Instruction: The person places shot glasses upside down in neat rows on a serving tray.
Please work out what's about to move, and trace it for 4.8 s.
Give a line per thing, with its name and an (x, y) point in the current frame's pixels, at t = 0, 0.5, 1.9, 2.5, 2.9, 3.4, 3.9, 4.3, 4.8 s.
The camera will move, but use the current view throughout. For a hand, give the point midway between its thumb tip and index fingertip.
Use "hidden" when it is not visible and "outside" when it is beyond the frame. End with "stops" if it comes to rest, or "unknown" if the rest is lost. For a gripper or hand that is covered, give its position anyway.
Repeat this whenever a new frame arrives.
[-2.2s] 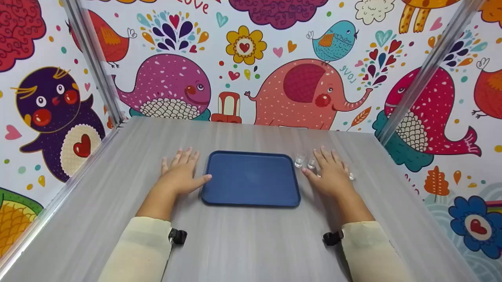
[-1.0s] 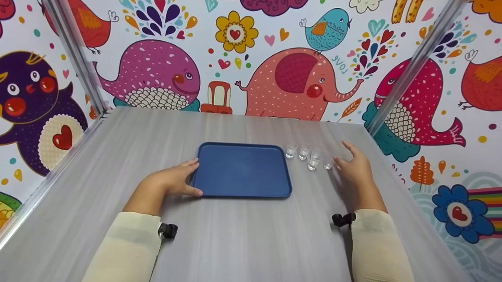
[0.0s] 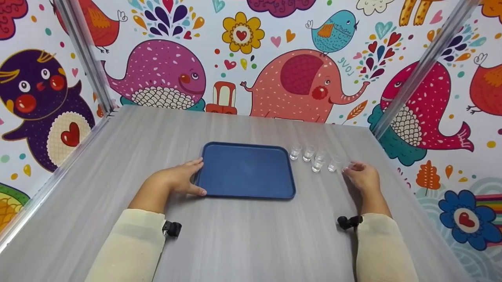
clear shot glass: (347, 167) (348, 165) (296, 145) (248, 144) (229, 151) (218, 172) (215, 182) stops
right hand: (346, 170) (350, 166) (289, 149) (246, 149) (228, 160) (215, 176) (212, 187) (211, 185) (212, 182)

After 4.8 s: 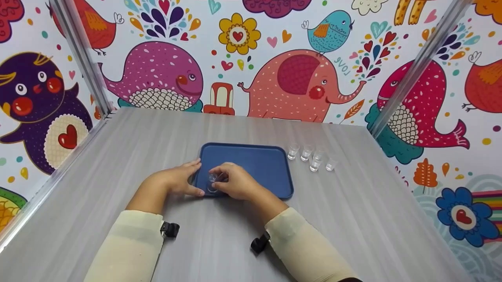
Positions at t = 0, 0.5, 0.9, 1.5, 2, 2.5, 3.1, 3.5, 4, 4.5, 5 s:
clear shot glass: (331, 164) (331, 164) (331, 164) (331, 164) (331, 164) (331, 164) (329, 164) (330, 161) (331, 151) (296, 147) (258, 147)
right hand: (210, 183) (226, 170) (254, 164) (287, 153) (324, 147) (333, 155) (330, 168) (331, 163) (325, 152) (289, 149) (254, 151)

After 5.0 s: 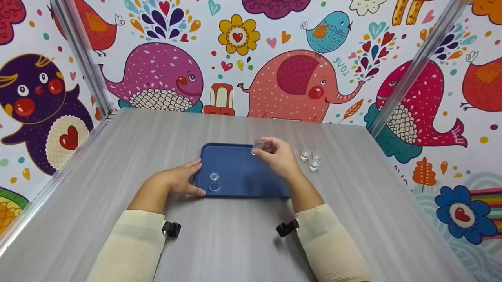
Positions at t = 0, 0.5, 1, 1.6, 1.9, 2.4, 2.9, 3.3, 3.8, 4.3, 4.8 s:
clear shot glass: (258, 146) (241, 153) (235, 156) (232, 170) (229, 177) (228, 182) stops
right hand: (255, 151) (238, 159) (237, 164) (230, 168) (226, 174) (225, 177) (251, 160) (281, 156) (306, 153) (320, 153) (314, 165)

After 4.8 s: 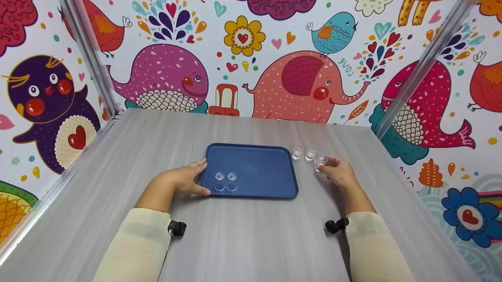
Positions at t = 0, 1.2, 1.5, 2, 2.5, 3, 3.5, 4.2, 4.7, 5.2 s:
clear shot glass: (320, 164) (321, 160) (310, 159) (281, 156) (256, 154) (250, 159) (250, 159) (249, 173) (244, 180) (244, 181)
right hand: (319, 166) (319, 160) (308, 160) (280, 160) (255, 160) (248, 164) (247, 164) (247, 174) (242, 180) (251, 168)

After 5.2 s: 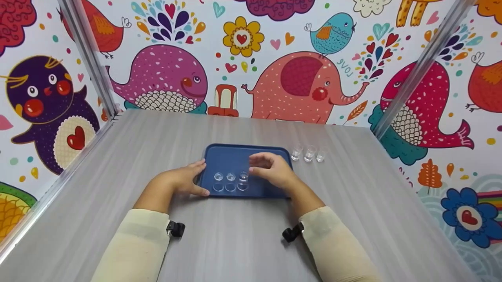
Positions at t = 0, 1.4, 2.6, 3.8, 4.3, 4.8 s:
clear shot glass: (321, 156) (321, 156) (320, 155) (323, 144) (293, 142) (272, 146)
right hand: (249, 169) (326, 143) (320, 160) (322, 144) (290, 145) (270, 151)

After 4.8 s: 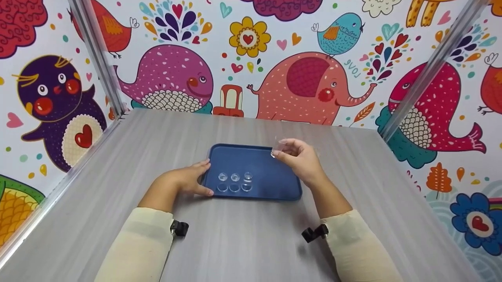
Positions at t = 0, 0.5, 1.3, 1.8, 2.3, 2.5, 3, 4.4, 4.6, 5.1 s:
clear shot glass: (277, 147) (274, 149) (266, 162) (261, 177) (259, 182) stops
right hand: (275, 152) (271, 156) (267, 161) (261, 177) (258, 183) (261, 174) (285, 154) (321, 151) (321, 154) (316, 159)

